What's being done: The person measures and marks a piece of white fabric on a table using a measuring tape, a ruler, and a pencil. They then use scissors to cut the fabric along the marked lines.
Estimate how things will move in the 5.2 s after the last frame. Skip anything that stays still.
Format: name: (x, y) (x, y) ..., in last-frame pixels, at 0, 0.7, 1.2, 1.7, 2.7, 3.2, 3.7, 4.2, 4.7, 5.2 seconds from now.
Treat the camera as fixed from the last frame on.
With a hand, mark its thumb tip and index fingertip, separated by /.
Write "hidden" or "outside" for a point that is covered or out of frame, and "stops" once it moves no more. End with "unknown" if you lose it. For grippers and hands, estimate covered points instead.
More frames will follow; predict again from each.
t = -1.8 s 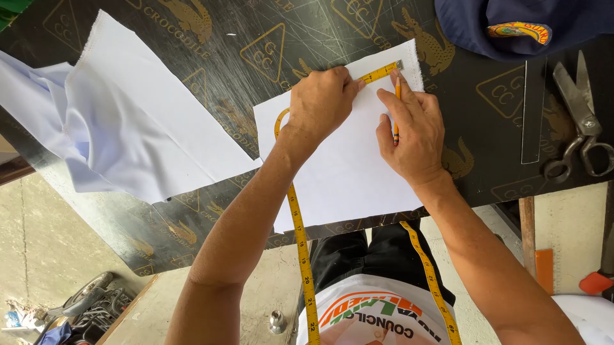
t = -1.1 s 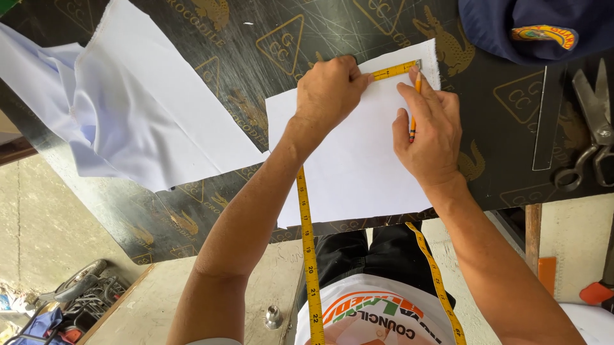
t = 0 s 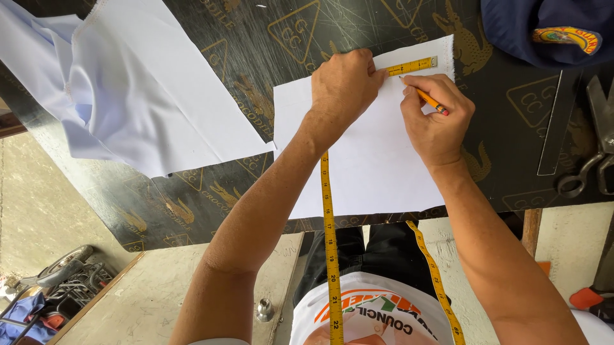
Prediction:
yellow measuring tape: (329, 220) (322, 230) (287, 312) (370, 298) (375, 277) stops
yellow pencil: (426, 98) (525, 139) (532, 220) (527, 279) (438, 242) (438, 239) (475, 172) (425, 87) (413, 78) (414, 85)
dark metal ruler: (556, 121) (556, 121) (566, 155) (536, 180) (404, 155) (405, 156) (406, 159) (405, 150) stops
left hand: (380, 72)/(367, 81) (378, 112)/(362, 115) (333, 261)/(327, 261) (372, 267)/(372, 258) (409, 149)/(400, 104) stops
right hand: (412, 86)/(406, 82) (524, 133)/(533, 98) (527, 202)/(547, 190) (503, 265)/(501, 261) (413, 236)/(415, 236) (414, 235)/(414, 230) (457, 162)/(454, 155) (427, 94)/(427, 85) (416, 85)/(412, 80) (418, 91)/(413, 85)

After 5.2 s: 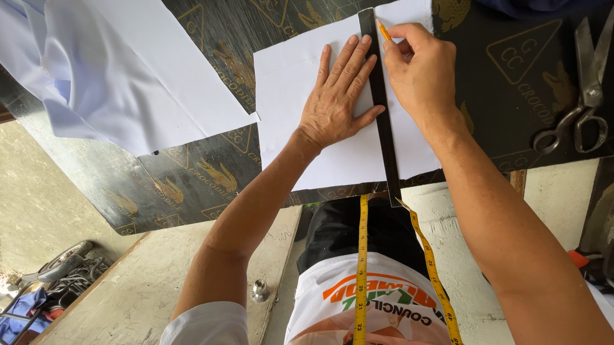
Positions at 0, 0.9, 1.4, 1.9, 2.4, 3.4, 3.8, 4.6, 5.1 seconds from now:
yellow measuring tape: (363, 249) (363, 249) (363, 249) (363, 249) (371, 259) (332, 247) (285, 240) (328, 232) (342, 217)
yellow pencil: (387, 35) (380, 218) (356, 205) (383, 207) (494, 184) (376, 207) (337, 221) (361, 180) (370, 180)
dark metal ruler: (381, 105) (336, 134) (320, 115) (336, 111) (471, 64) stops
left hand: (387, 103)/(375, 56) (346, 155)/(328, 114) (320, 124)/(298, 75) (304, 121)/(279, 82) (360, 233)/(353, 256) (341, 247)/(334, 245) (307, 228)/(347, 191) (390, 133)/(388, 139) (403, 136)/(403, 146)
right hand: (390, 42)/(386, 36) (370, 221)/(366, 220) (345, 207)/(345, 213) (370, 210)/(369, 204) (477, 176)/(495, 161) (358, 214)/(342, 208) (319, 232)/(308, 235) (351, 188)/(347, 196) (358, 185)/(356, 183)

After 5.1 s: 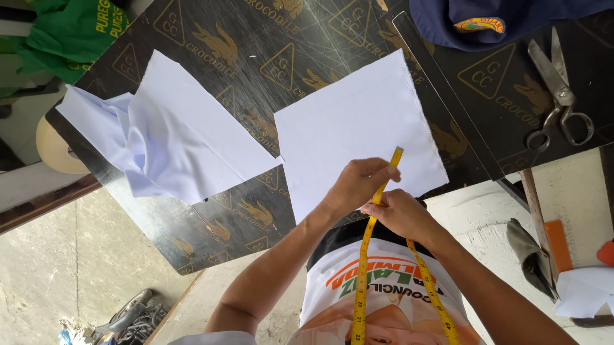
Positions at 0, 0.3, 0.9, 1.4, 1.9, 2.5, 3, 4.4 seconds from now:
yellow measuring tape: (366, 240) (363, 222) (365, 210) (356, 206) (302, 221) (307, 220) (301, 219) (301, 213)
yellow pencil: (381, 203) (422, 167) (395, 106) (385, 95) (376, 94) (376, 94) (397, 97) (383, 83)
left hand: (394, 166)/(398, 172) (370, 111)/(373, 110) (372, 83)/(368, 87) (349, 97)/(344, 99) (318, 105)/(310, 113) (318, 101)/(309, 112) (321, 106)/(311, 111) (317, 100)/(327, 94)
right hand: (370, 209)/(370, 207) (425, 181)/(426, 151) (385, 105)/(379, 100) (379, 99)/(373, 91) (370, 98)/(368, 90) (370, 99)/(369, 89) (386, 102)/(379, 93) (373, 101)/(369, 90)

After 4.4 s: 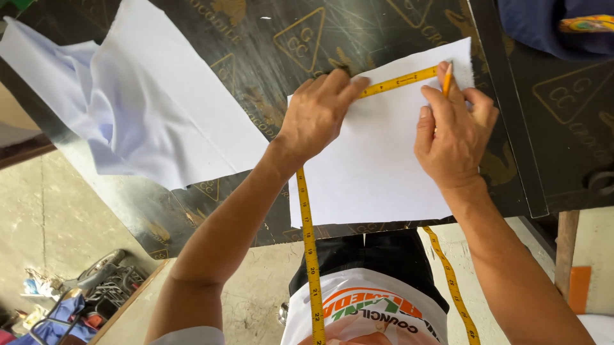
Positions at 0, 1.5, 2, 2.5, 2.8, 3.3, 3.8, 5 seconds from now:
yellow measuring tape: (308, 230) (307, 228) (305, 247) (277, 342) outside outside (321, 266) (340, 258)
yellow pencil: (447, 84) (399, 109) (539, 172) (523, 238) (510, 245) (534, 275) (449, 194) (445, 175)
dark metal ruler: (509, 105) (509, 105) (509, 105) (506, 126) (496, 136) (496, 144) (504, 143) (504, 143)
left hand: (350, 91)/(364, 85) (346, 90)/(369, 86) (335, 104)/(360, 94) (318, 272)/(332, 262) (341, 288)/(352, 271) (390, 307)/(399, 293) (376, 176)/(388, 157) (374, 164)/(387, 146)
right hand: (427, 106)/(423, 89) (387, 103)/(381, 102) (537, 162)/(529, 138) (508, 237)/(506, 236) (495, 248)/(491, 250) (517, 260)/(514, 250) (451, 185)/(452, 167) (443, 168)/(461, 144)

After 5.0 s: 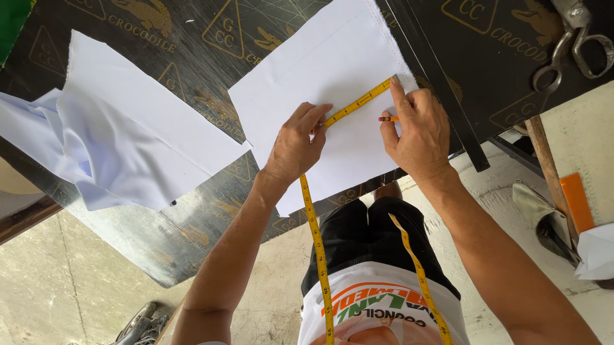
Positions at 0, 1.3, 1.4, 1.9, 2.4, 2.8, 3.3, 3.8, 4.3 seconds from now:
yellow measuring tape: (314, 225) (315, 252) (316, 257) (355, 272) stops
yellow pencil: (390, 119) (397, 118) (446, 134) (455, 209) (390, 195) (390, 198) (393, 196) (388, 141) (295, 62)
dark metal ruler: (438, 77) (438, 77) (438, 77) (399, 98) (325, 114) stops
left hand: (324, 129)/(330, 108) (313, 124)/(318, 113) (315, 141)/(319, 128) (333, 183)/(313, 159) (328, 116)/(293, 80) (327, 118)/(298, 80) (329, 122)/(296, 79) stops
right hand: (387, 113)/(393, 85) (388, 117)/(394, 84) (430, 130)/(438, 111) (430, 207)/(430, 222) (368, 200)/(364, 201) (371, 198)/(365, 209) (377, 198)/(380, 211) (382, 141)/(377, 140) (300, 65)/(289, 56)

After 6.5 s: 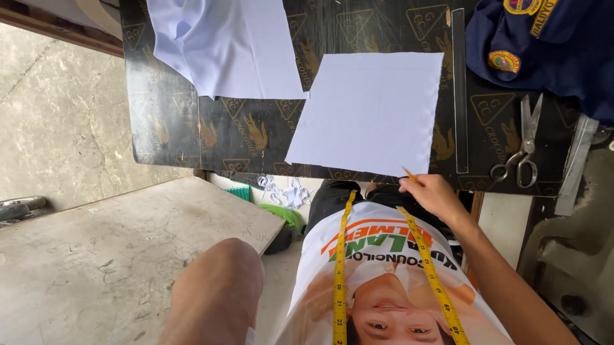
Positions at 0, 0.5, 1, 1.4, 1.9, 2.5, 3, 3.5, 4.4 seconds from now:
yellow measuring tape: (341, 254) (328, 242) (310, 238) (307, 197) (291, 205) (312, 189) (303, 178) (299, 177) (317, 176)
yellow pencil: (412, 176) (351, 185) (344, 176) (339, 154) (439, 124) (432, 108) (421, 77) (400, 68) (406, 72)
right hand: (402, 184)/(404, 192) (351, 199)/(362, 203) (349, 170)/(341, 191) (319, 146)/(322, 165) (433, 128)/(433, 128) (428, 114)/(428, 101) (406, 83)/(417, 57) (392, 63)/(390, 57) (393, 64)/(387, 71)

